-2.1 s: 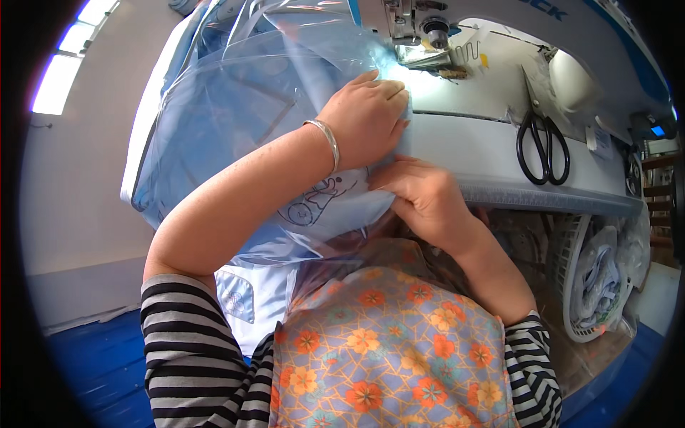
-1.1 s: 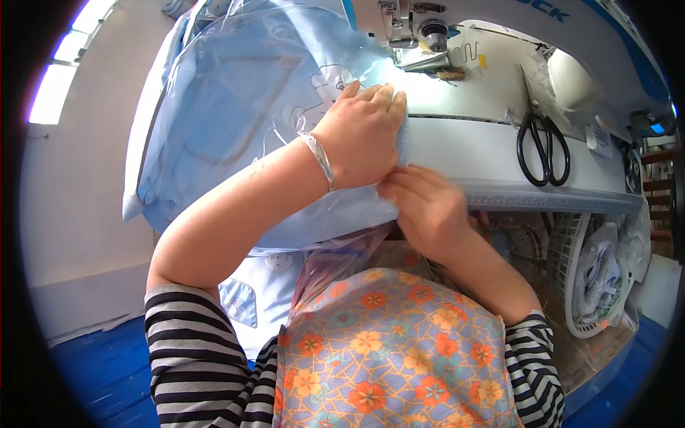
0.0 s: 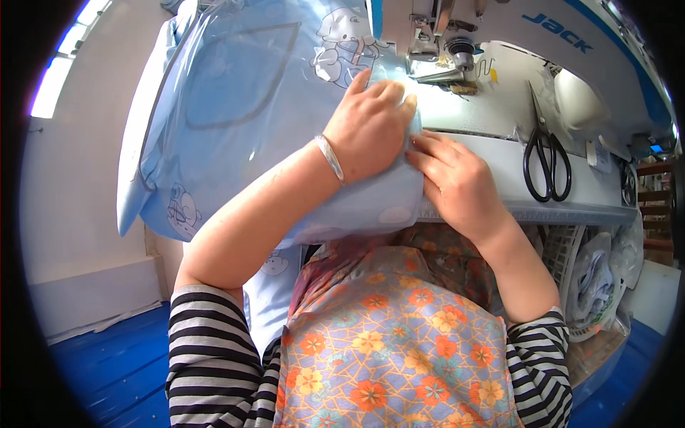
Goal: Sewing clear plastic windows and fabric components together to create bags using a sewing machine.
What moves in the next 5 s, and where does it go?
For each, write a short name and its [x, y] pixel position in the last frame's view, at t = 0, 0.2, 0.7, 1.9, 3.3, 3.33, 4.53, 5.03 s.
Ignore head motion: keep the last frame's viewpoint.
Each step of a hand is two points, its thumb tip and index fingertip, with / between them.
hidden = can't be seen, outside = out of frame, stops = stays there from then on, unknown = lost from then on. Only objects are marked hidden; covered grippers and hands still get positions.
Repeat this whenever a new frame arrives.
light blue cartoon-print fabric piece with clear plastic panels: [273, 112] [276, 121] [320, 131] [284, 149] [269, 134] [270, 133] [268, 138] [269, 128]
left hand: [401, 126]/[410, 100] [405, 127]/[413, 101] [363, 192]/[379, 158] [390, 89]/[397, 85] [395, 97]/[402, 82] [396, 97]/[402, 81] [398, 104]/[411, 89] [397, 105]/[413, 88]
right hand: [429, 171]/[414, 150] [432, 173]/[417, 153] [588, 244]/[587, 241] [400, 137]/[385, 120] [390, 144]/[397, 102] [392, 143]/[400, 99] [419, 178]/[411, 140] [418, 194]/[403, 174]

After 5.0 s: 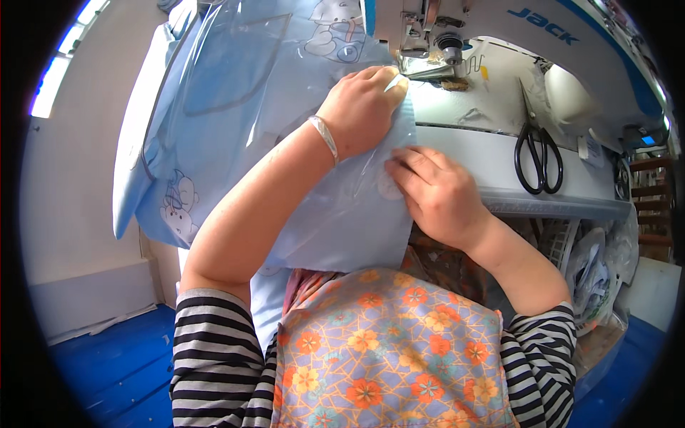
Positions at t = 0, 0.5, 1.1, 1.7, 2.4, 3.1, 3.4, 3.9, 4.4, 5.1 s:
light blue cartoon-print fabric piece with clear plastic panels: [262, 123] [251, 130] [265, 140] [253, 121] [264, 88] [254, 87] [242, 82] [241, 60] [258, 138] [253, 147]
long grey fabric strap: hidden hidden [309, 110] [300, 69] hidden hidden hidden hidden hidden hidden
left hand: [387, 101]/[402, 84] [377, 95]/[384, 80] [397, 137]/[405, 108] [399, 137]/[403, 122] [391, 135]/[407, 114] [379, 124]/[392, 103] [356, 92]/[374, 73] [220, 114]/[231, 94] [330, 295]/[342, 289] [381, 53]/[369, 56]
right hand: [409, 187]/[394, 167] [374, 175]/[368, 164] [414, 227]/[400, 214] [420, 198]/[403, 178] [423, 163]/[402, 142] [428, 127]/[407, 108] [423, 117]/[403, 91] [421, 115]/[407, 94] [391, 213]/[373, 192] [407, 207]/[389, 202]

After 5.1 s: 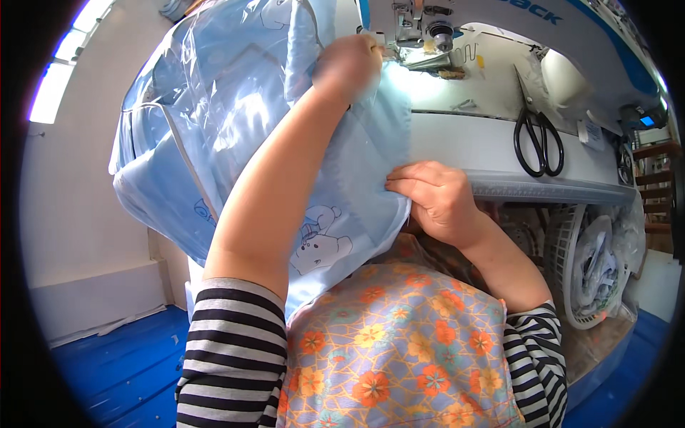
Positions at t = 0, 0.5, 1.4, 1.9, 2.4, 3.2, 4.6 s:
light blue cartoon-print fabric piece with clear plastic panels: [262, 139] [265, 126] [247, 153] [255, 168] [259, 140] [239, 122] [233, 104]
left hand: [382, 48]/[372, 51] [373, 50]/[360, 50] [196, 140]/[182, 128] [96, 135]/[103, 130] [111, 89]/[117, 86] [335, 193]/[328, 130] [272, 168]/[296, 136]
right hand: [411, 192]/[394, 187] [423, 156]/[401, 143] [345, 228]/[344, 225] [395, 257]/[381, 247] [400, 199]/[383, 188] [406, 125]/[385, 113] [395, 113]/[390, 86]

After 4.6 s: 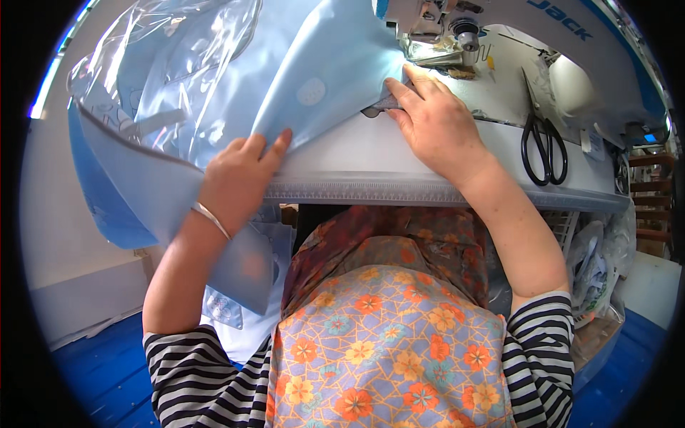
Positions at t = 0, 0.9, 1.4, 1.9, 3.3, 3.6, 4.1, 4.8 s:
light blue cartoon-print fabric piece with clear plastic panels: [219, 96] [227, 129] [210, 142] [228, 149] [247, 122] [258, 102] [257, 165] [257, 165]
short grey strap with black buckle: hidden hidden hidden hidden hidden [624, 168] [594, 170] [442, 190]
left hand: [261, 168]/[288, 134] [400, 125]/[397, 114] [66, 137]/[76, 131] [196, 140]/[190, 137] [383, 94]/[387, 74] [376, 83]/[382, 65] [458, 150]/[471, 142] [433, 170]/[441, 181]
right hand: [398, 111]/[394, 82] [422, 95]/[410, 81] [281, 166]/[271, 152] [321, 262]/[311, 247] [425, 217]/[415, 211] [620, 172]/[622, 171] [588, 172]/[594, 172] [466, 189]/[470, 189]

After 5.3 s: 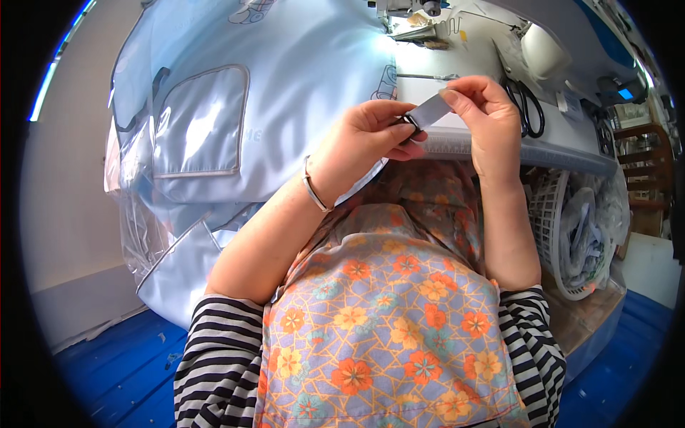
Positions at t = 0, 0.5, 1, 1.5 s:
light blue cartoon-print fabric piece with clear plastic panels: [257, 118] [255, 104] [260, 99] [257, 95]
short grey strap with black buckle: [426, 113] [392, 39] [390, 41] hidden
left hand: [409, 121]/[416, 113] [368, 53]/[381, 42] [373, 61]/[386, 49] [375, 60]/[384, 54]
right hand: [444, 95]/[445, 88] [402, 51]/[399, 48] [407, 56]/[396, 45] [445, 28]/[448, 22]

